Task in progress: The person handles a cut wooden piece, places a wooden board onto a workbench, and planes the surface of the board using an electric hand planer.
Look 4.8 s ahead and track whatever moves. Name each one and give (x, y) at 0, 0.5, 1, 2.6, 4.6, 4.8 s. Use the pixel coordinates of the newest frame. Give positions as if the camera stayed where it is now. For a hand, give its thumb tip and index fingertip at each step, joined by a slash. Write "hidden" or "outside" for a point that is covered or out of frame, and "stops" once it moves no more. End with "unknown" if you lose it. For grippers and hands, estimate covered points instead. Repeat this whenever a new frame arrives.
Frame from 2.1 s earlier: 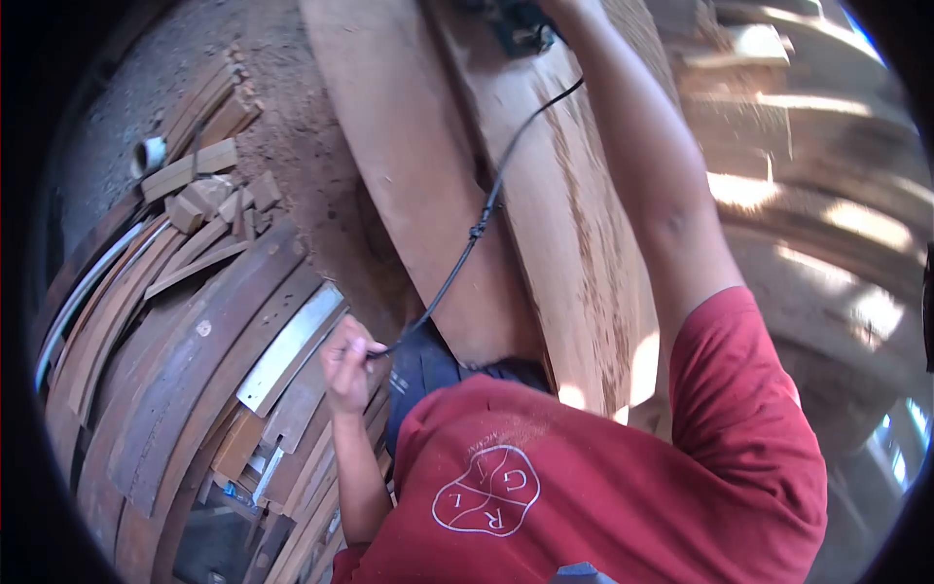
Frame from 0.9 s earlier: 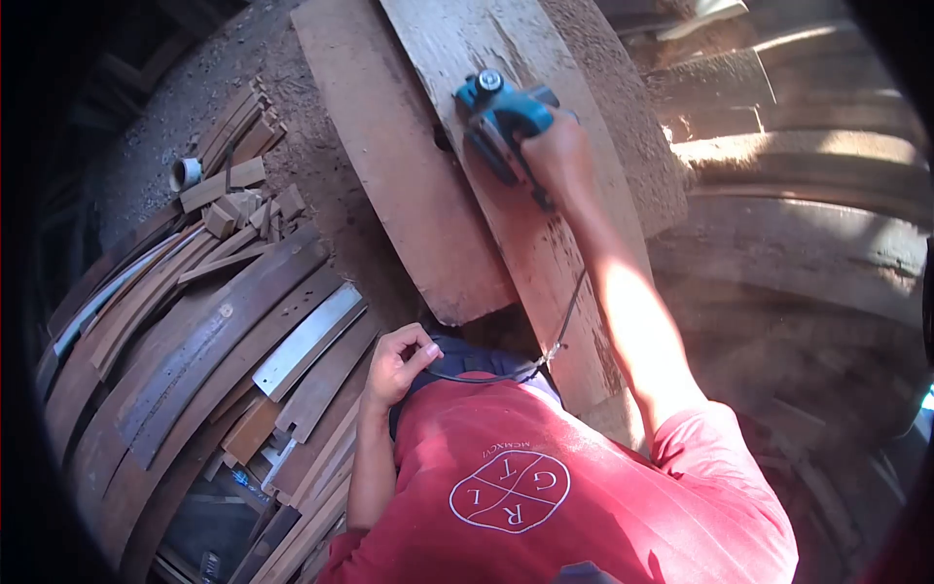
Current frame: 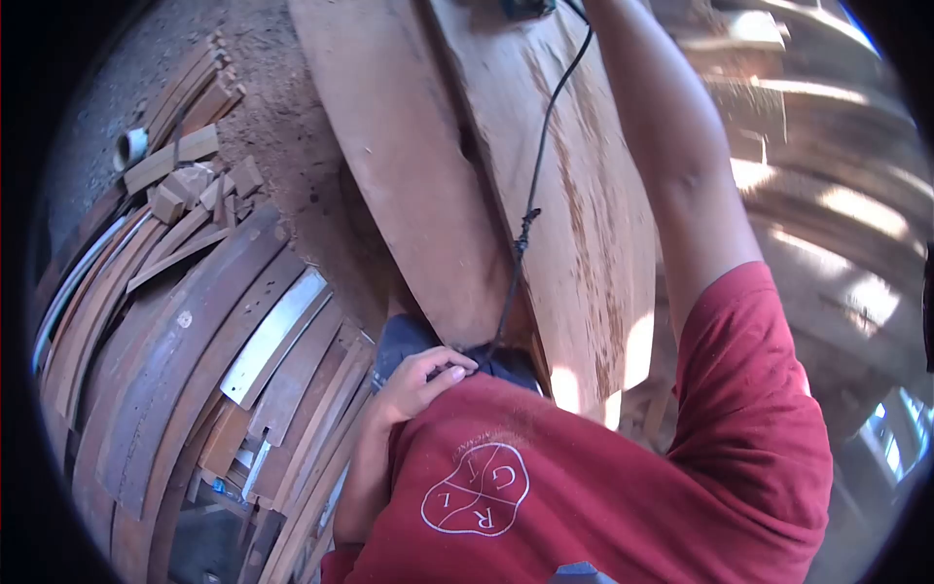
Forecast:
teal electric hand planer: (584, 132) (628, 403) (625, 384) (592, 113) hidden hidden

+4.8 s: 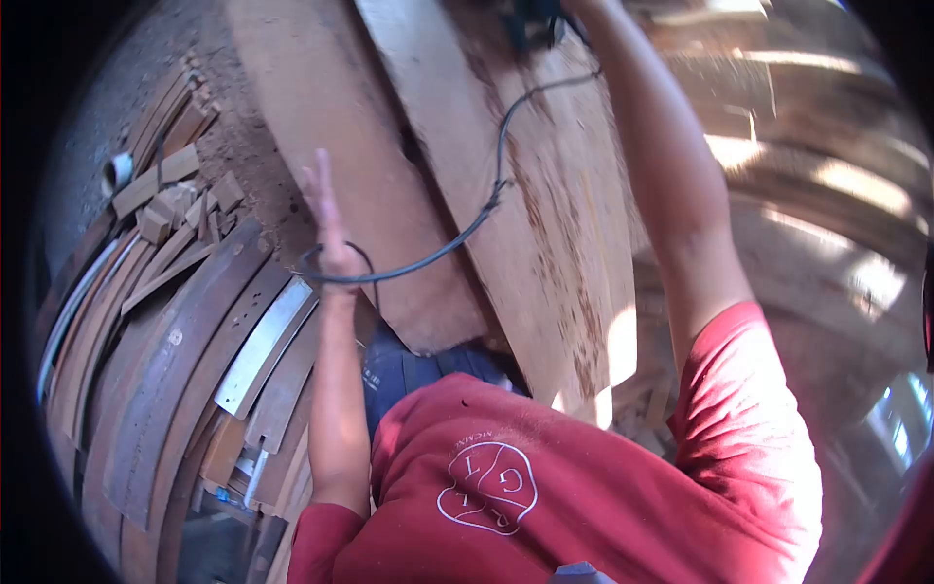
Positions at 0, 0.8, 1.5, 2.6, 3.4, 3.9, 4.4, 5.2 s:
teal electric hand planer: hidden (627, 335) (571, 80) (545, 17) (614, 142) outside outside (580, 202)
black knotted power cord: hidden (557, 435) (555, 318) (455, 168) (575, 346) (511, 137) (428, 118) (527, 402)

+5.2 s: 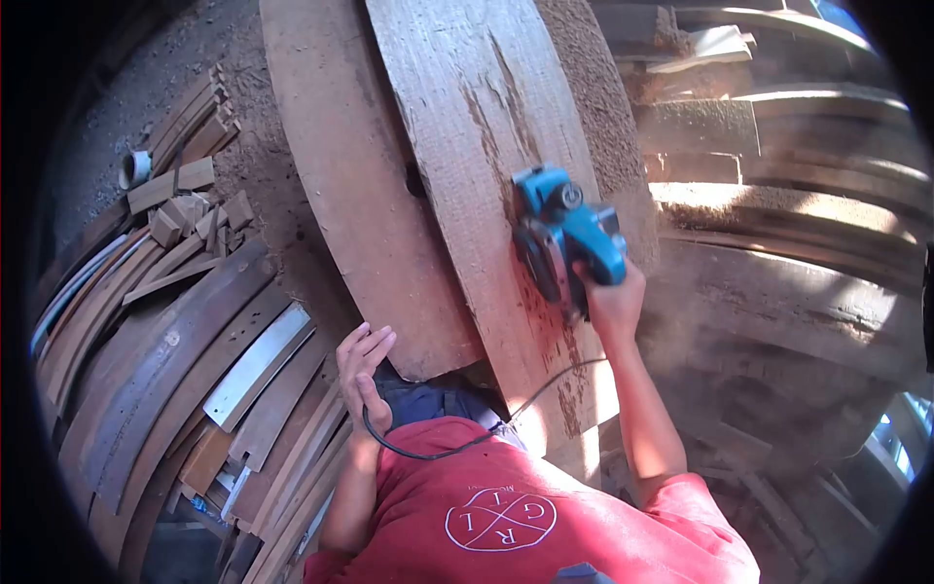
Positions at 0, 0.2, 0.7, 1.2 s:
teal electric hand planer: (565, 238) (542, 163) outside hidden
black knotted power cord: (508, 420) (497, 377) (461, 204) hidden
left hand: (364, 371)/(393, 337) (346, 341)/(379, 311) (307, 275)/(349, 259) unknown
right hand: (579, 263)/(592, 248) (560, 178)/(572, 163) outside unknown

